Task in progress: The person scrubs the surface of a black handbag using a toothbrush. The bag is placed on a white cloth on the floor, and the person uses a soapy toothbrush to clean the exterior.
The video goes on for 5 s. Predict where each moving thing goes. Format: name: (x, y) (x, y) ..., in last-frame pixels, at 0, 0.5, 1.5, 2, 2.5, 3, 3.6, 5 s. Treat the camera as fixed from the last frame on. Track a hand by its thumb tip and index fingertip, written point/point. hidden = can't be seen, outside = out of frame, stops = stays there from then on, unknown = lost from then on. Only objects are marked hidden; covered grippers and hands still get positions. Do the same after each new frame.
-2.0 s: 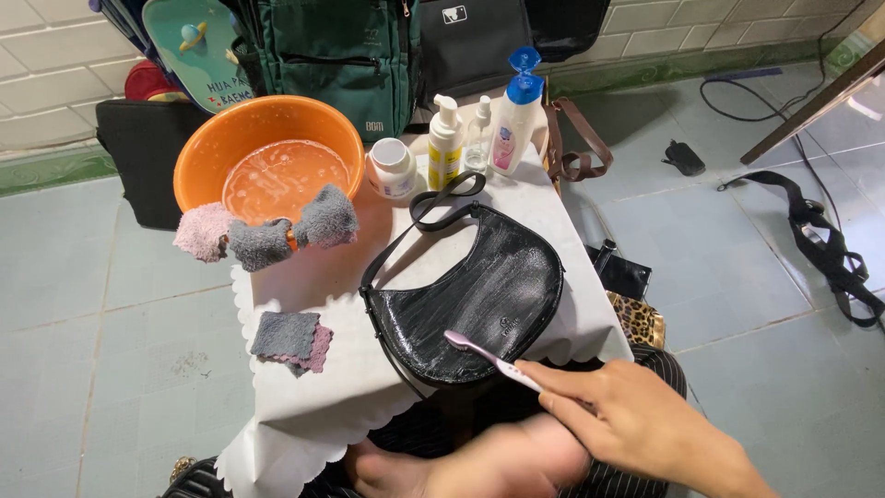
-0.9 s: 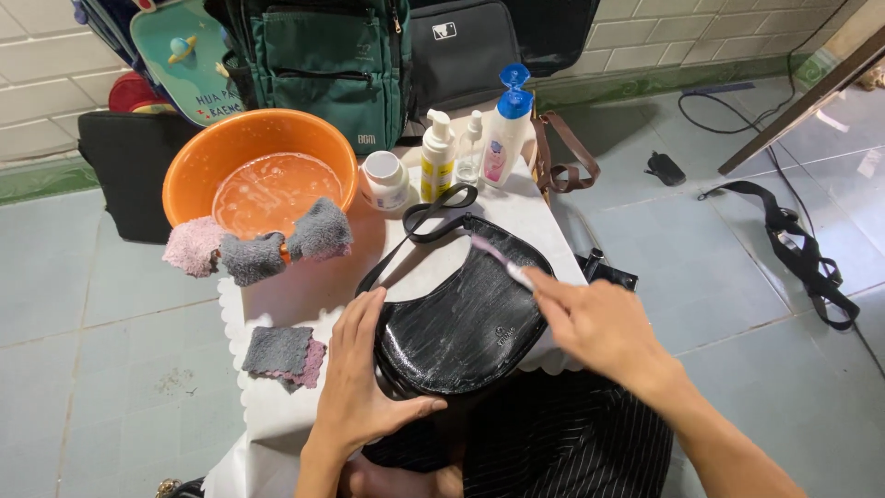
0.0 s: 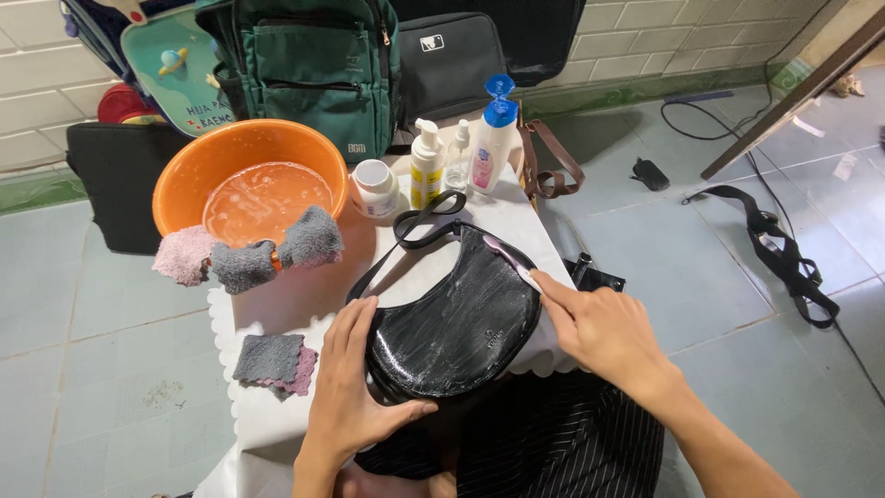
pink and white toothbrush: (530, 278) (542, 288) (560, 379) (525, 292) (511, 293) (461, 347) (430, 372) (455, 342)
left hand: (432, 408)/(369, 302) (431, 404)/(368, 301) (430, 402)/(367, 299) (432, 403)/(370, 302) (431, 401)/(369, 299) (434, 401)/(352, 296) (433, 400)/(346, 296) (433, 401)/(355, 297)
right hand: (546, 313)/(531, 286) (552, 329)/(533, 301) (606, 408)/(579, 357) (550, 314)/(538, 291) (526, 339)/(505, 306) (479, 399)/(454, 363) (453, 409)/(429, 360) (478, 369)/(464, 330)

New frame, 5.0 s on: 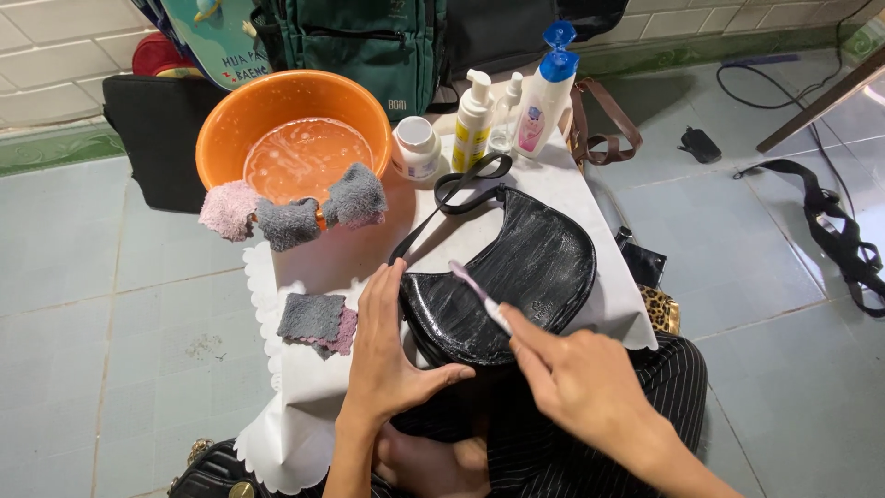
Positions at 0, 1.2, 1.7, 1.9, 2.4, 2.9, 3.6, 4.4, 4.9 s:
pink and white toothbrush: (496, 314) (574, 354) (556, 363) (547, 370) (556, 382) (552, 348) (619, 297) (625, 250) (651, 286)
right hand: (520, 342)/(506, 302) (604, 406)/(584, 359) (584, 394)/(580, 353) (575, 405)/(563, 366) (601, 408)/(583, 357) (588, 370)/(569, 324) (628, 348)/(610, 308) (665, 271)/(641, 243) (704, 302)/(662, 270)

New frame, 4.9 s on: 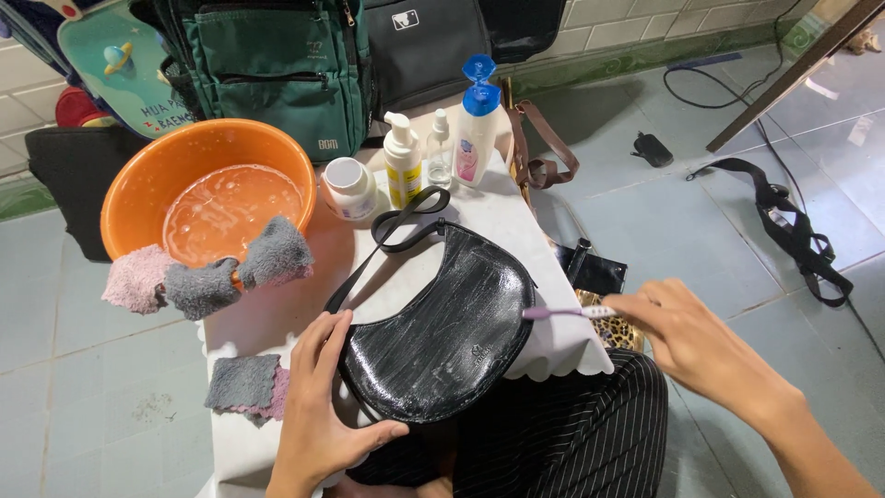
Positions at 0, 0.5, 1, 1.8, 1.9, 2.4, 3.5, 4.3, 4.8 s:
pink and white toothbrush: (596, 313) (516, 223) (549, 351) (526, 276) (526, 264) (491, 267) (566, 351) (524, 425) (484, 428)
right hand: (649, 326)/(605, 295) (569, 236)/(531, 214) (611, 367)/(558, 327) (553, 309)/(531, 269) (554, 307)/(528, 266) (528, 300)/(494, 263) (617, 409)/(579, 349) (562, 458)/(542, 404) (532, 456)/(503, 407)

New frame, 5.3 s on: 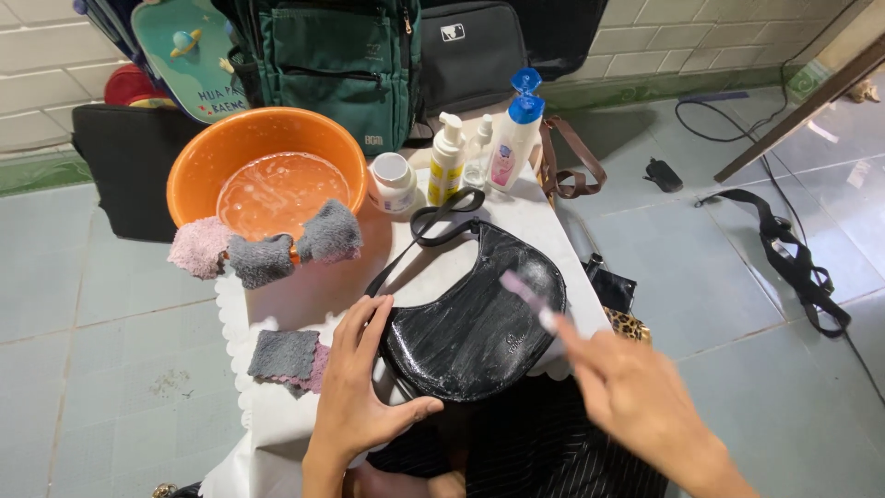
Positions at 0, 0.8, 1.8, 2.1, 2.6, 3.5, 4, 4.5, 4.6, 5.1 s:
pink and white toothbrush: (549, 320) (531, 277) (534, 282) (532, 265) (607, 301) (623, 333) (522, 405) (515, 303) (492, 351) (515, 321)
right hand: (573, 372)/(543, 328) (564, 319)/(532, 281) (565, 297)/(539, 271) (570, 293)/(540, 267) (650, 350)/(607, 300) (649, 376)/(627, 330) (571, 436)/(537, 384) (538, 349)/(515, 314) (533, 371)/(506, 337) (536, 369)/(510, 330)

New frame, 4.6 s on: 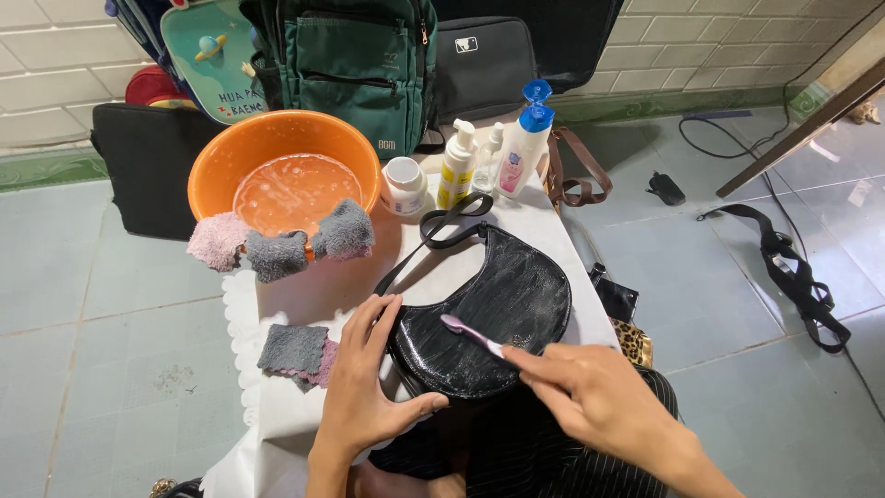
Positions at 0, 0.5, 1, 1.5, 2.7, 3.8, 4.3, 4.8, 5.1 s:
pink and white toothbrush: (498, 350) (521, 322) (507, 338) (456, 365) (431, 331) (497, 368) (461, 300) (448, 285) (491, 325)
left hand: (448, 400)/(395, 299) (448, 400)/(395, 298) (449, 398)/(393, 297) (450, 398)/(391, 297) (450, 397)/(361, 283) (449, 395)/(372, 285) (449, 392)/(384, 289) stops
right hand: (538, 371)/(511, 337) (540, 369)/(516, 330) (525, 396)/(504, 355) (492, 398)/(469, 357) (463, 373)/(438, 335) (544, 394)/(494, 356) (506, 314)/(474, 288) (494, 282)/(461, 284) (527, 309)/(486, 312)

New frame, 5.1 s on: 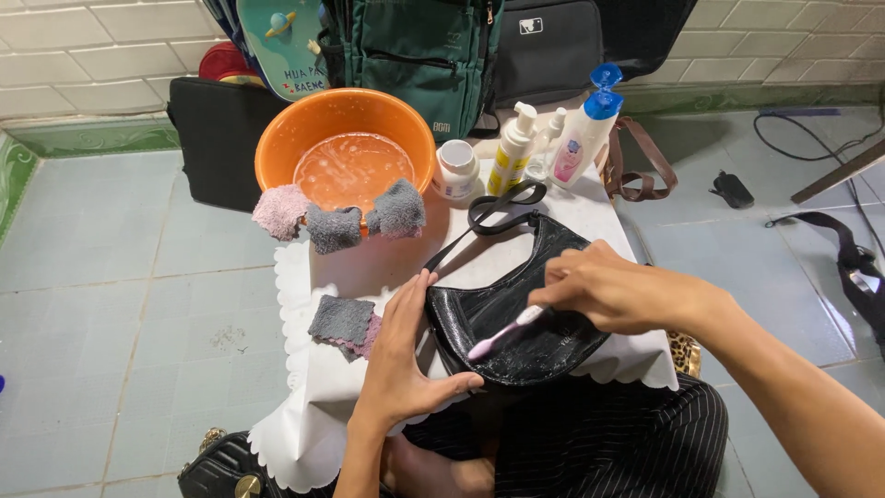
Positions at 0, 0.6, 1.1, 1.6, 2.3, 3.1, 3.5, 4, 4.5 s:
pink and white toothbrush: (528, 315) (522, 286) (520, 317) (507, 323) (546, 321) (576, 290) (620, 347) (643, 366) (604, 387)
right hand: (568, 303)/(524, 301) (571, 297)/(526, 280) (580, 318)/(522, 296) (566, 342)/(520, 298) (569, 365)/(552, 318) (599, 320)/(583, 293) (630, 402)/(604, 349) (656, 427)/(639, 365) (651, 430)/(614, 368)

